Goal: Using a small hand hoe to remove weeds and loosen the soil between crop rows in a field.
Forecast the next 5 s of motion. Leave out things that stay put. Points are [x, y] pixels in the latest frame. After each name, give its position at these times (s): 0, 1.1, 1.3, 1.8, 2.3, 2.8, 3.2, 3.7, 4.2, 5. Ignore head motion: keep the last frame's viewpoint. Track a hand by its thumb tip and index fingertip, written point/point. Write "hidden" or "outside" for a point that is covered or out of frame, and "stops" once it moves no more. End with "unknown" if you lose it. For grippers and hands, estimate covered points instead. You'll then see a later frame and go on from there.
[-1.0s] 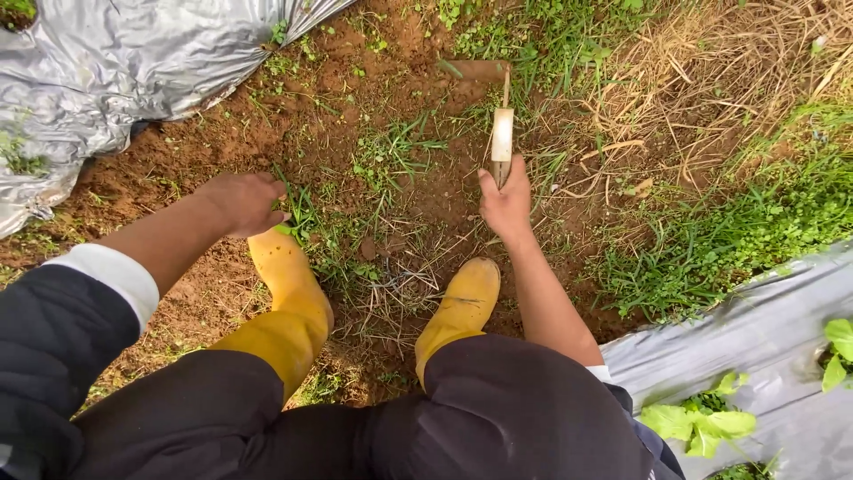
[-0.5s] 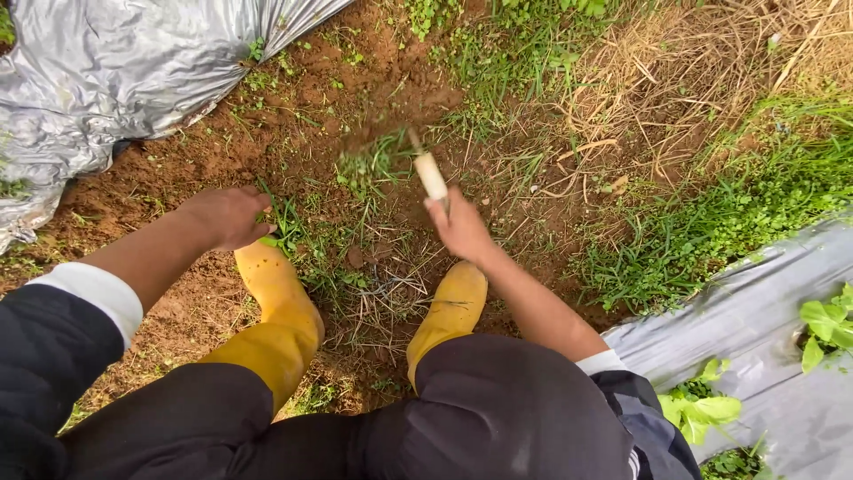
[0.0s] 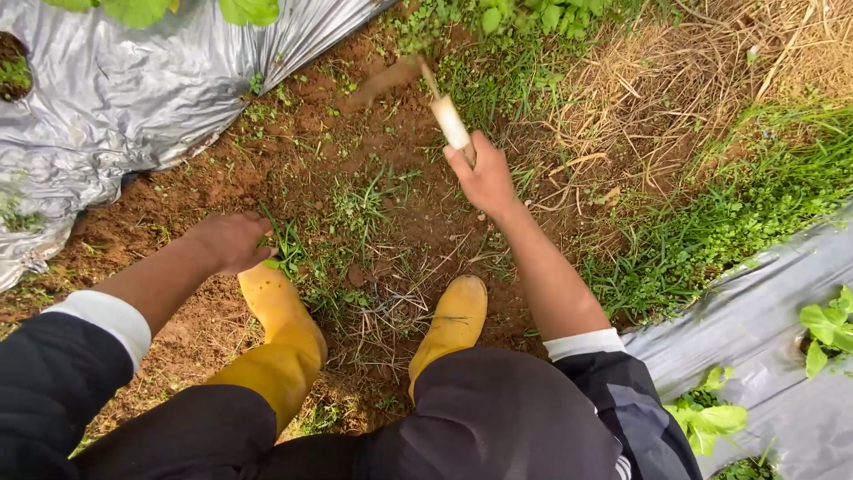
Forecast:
small hand hoe with white-banded handle: [445, 111] [536, 94] [513, 95] [474, 105] [496, 95] [496, 113] [436, 114] [453, 98] [417, 123] [417, 134]
left hand: [269, 251]/[269, 228] [276, 254]/[271, 244] [279, 251]/[272, 240] [280, 255]/[265, 250] [276, 248]/[260, 248] [274, 255]/[271, 237] [276, 253]/[276, 233] [276, 255]/[277, 234] [279, 253]/[274, 238] [274, 254]/[268, 240]
right hand: [455, 143]/[467, 151] [488, 123]/[490, 128] [490, 124]/[490, 128] [469, 139]/[477, 147] [486, 134]/[489, 136] [457, 154]/[463, 162] [430, 161]/[436, 166] [434, 151]/[435, 144] [429, 167]/[434, 161] [421, 171]/[433, 172]

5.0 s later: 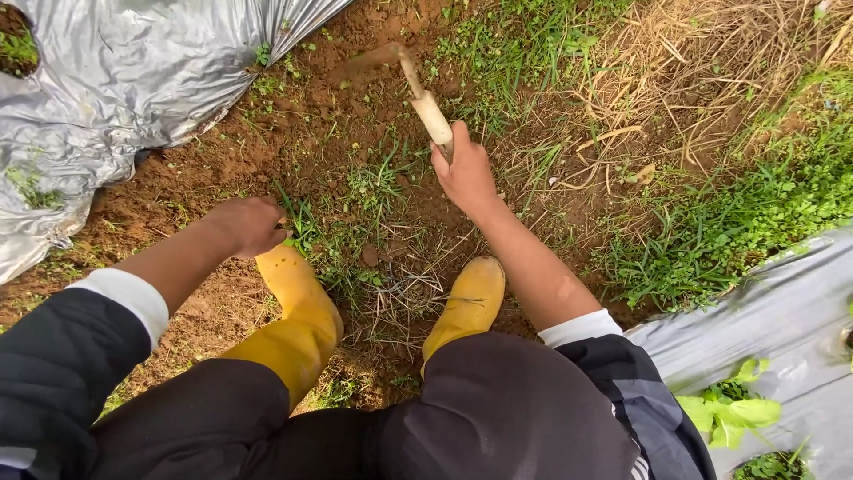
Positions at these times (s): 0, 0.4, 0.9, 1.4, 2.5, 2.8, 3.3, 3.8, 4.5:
small hand hoe with white-banded handle: [426, 107] [575, 73] [547, 112] [516, 143] [578, 168] [505, 186] [502, 193] [469, 196] [454, 169]
right hand: [431, 147]/[445, 147] [530, 112]/[532, 118] [518, 153]/[526, 151] [502, 188]/[505, 186] [520, 204]/[528, 207] [488, 232]/[495, 232] [472, 241]/[475, 237] [450, 250]/[449, 244] [455, 219]/[457, 204]

